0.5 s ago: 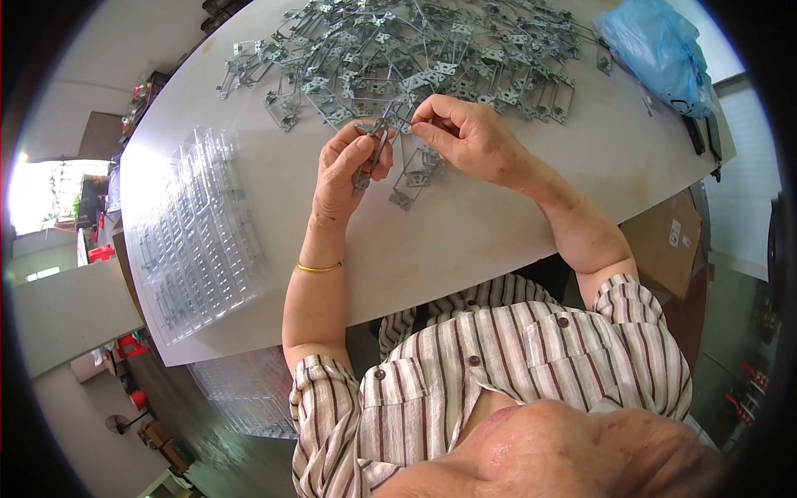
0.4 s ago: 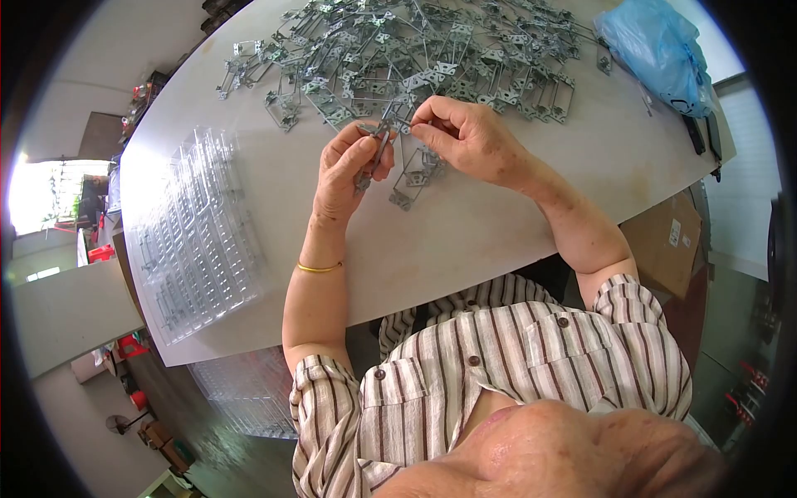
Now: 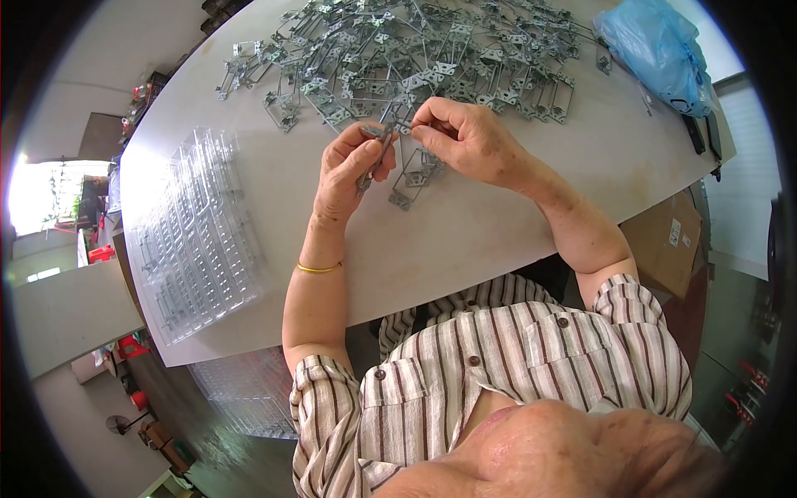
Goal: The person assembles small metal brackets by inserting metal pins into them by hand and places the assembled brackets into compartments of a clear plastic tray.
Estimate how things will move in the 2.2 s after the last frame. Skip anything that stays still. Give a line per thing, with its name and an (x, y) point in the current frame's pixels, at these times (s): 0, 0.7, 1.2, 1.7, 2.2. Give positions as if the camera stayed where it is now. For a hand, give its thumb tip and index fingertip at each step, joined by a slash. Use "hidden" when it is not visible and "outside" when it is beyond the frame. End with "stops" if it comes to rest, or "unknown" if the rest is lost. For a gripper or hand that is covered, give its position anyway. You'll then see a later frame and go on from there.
metal bracket with wire pin: (381, 149) (416, 160) (381, 151) (390, 144) (383, 138)
left hand: (375, 142)/(392, 137) (405, 170)/(414, 160) (375, 144)/(393, 141) (388, 152)/(398, 142) (388, 153)/(393, 130)
right hand: (417, 134)/(421, 135) (419, 133)/(416, 146) (414, 143)/(418, 151) (413, 142)/(418, 152) (420, 129)/(424, 140)

